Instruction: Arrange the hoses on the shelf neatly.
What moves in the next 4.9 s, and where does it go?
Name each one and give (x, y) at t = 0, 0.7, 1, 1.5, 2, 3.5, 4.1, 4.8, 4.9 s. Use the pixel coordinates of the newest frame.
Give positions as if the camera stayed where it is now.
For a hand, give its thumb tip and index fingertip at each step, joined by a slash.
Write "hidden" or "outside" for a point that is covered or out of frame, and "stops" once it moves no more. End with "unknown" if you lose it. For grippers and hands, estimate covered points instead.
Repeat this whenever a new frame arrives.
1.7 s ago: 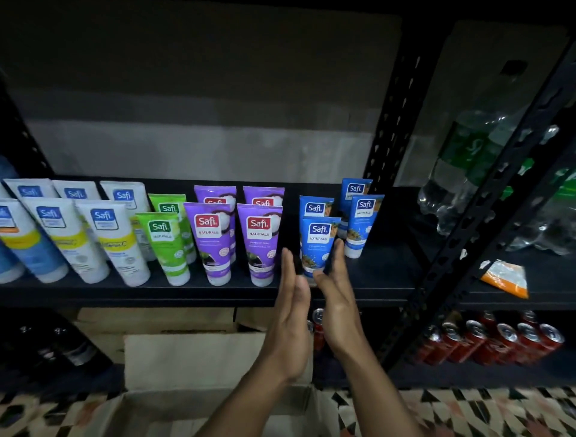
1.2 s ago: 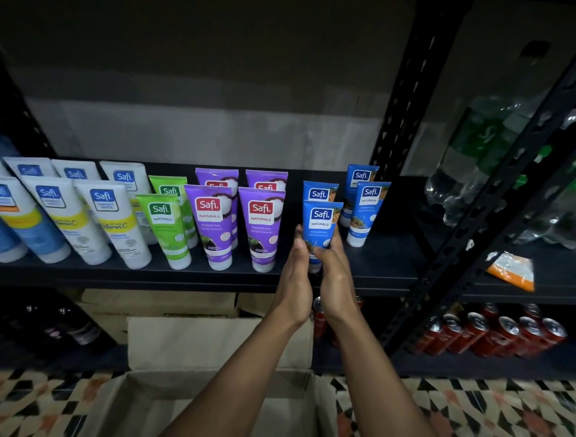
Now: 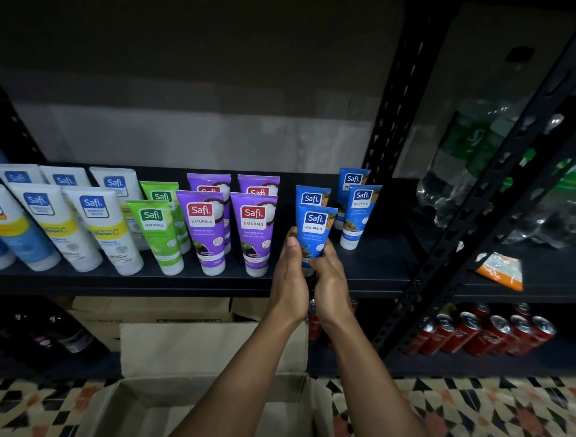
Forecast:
blue Safi tube: (358, 215) (358, 215) (358, 215) (356, 217) (358, 224) (352, 240) (354, 251) (356, 234) (356, 234)
blue Safi tube: (347, 191) (347, 191) (347, 191) (350, 188) (352, 199) (347, 208) (350, 204) (354, 201) (354, 201)
left hand: (294, 237)/(302, 226) (295, 237)/(298, 229) (327, 275)/(313, 261) (367, 158)/(369, 156) (360, 177)/(367, 175) (360, 186)/(368, 188) (396, 160)/(408, 134) (351, 247)/(329, 227) (353, 240)/(332, 226)
right hand: (309, 255)/(302, 230) (309, 258)/(312, 227) (364, 229)/(372, 203) (367, 201)/(359, 186) (373, 203)/(363, 199) (367, 221)/(358, 216) (384, 221)/(393, 187) (353, 250)/(352, 218) (353, 250)/(347, 219)

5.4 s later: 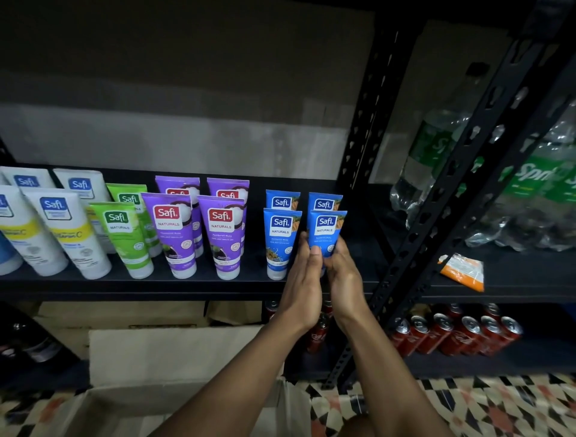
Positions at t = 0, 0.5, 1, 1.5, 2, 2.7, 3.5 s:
blue Safi tube: (324, 237) (324, 238) (324, 238) (323, 240) (327, 237) (323, 244) (311, 263)
blue Safi tube: (323, 205) (323, 205) (323, 205) (323, 205) (323, 205) (322, 206) (313, 216)
left hand: (320, 247)/(310, 231) (318, 247)/(305, 232) (315, 248)/(304, 231) (315, 248)/(301, 234) (347, 230)/(338, 269) (332, 190)/(336, 191) (285, 229)/(284, 232)
right hand: (320, 257)/(311, 229) (323, 261)/(315, 232) (323, 262)/(314, 233) (327, 261)/(326, 229) (352, 195)/(340, 187) (340, 213)/(331, 205) (290, 246)/(290, 250)

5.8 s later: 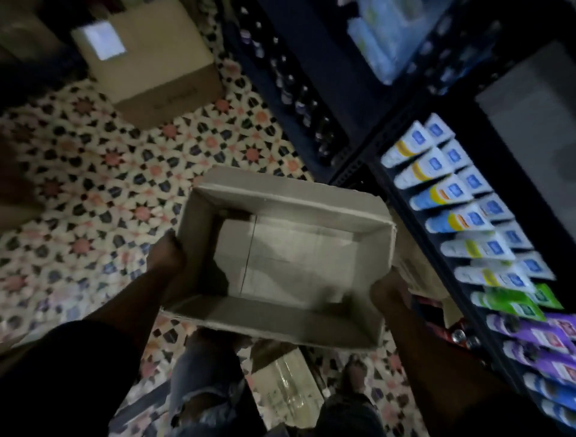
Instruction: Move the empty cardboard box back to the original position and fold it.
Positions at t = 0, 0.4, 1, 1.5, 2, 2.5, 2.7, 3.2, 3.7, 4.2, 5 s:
empty cardboard box: hidden (188, 190) (121, 29) outside outside outside outside outside outside outside outside

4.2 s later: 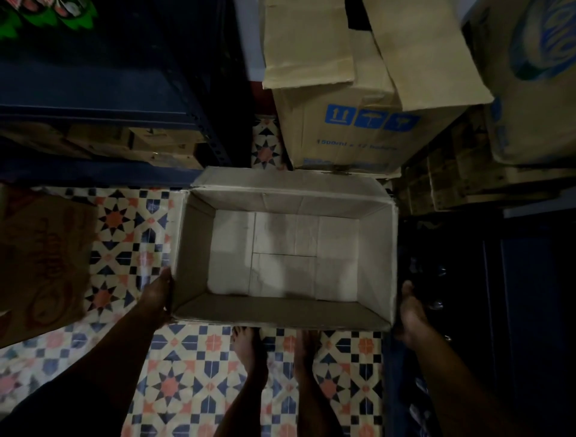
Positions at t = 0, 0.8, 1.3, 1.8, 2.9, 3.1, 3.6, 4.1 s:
empty cardboard box: (284, 255) (287, 257) (284, 277) (285, 254) (287, 249) (286, 255) (287, 266) (288, 256)
left hand: (170, 268)/(175, 277) (180, 319)/(191, 294) (181, 300)/(182, 279) (150, 246)/(172, 254) (199, 285)/(172, 241) (197, 296)/(170, 253) (196, 284)/(180, 237) (198, 275)/(187, 231)
right hand: (413, 274)/(405, 290) (382, 331)/(381, 305) (379, 329)/(380, 292) (389, 313)/(392, 293) (380, 212)/(379, 205) (387, 213)/(381, 205) (355, 289)/(376, 245) (357, 277)/(379, 236)

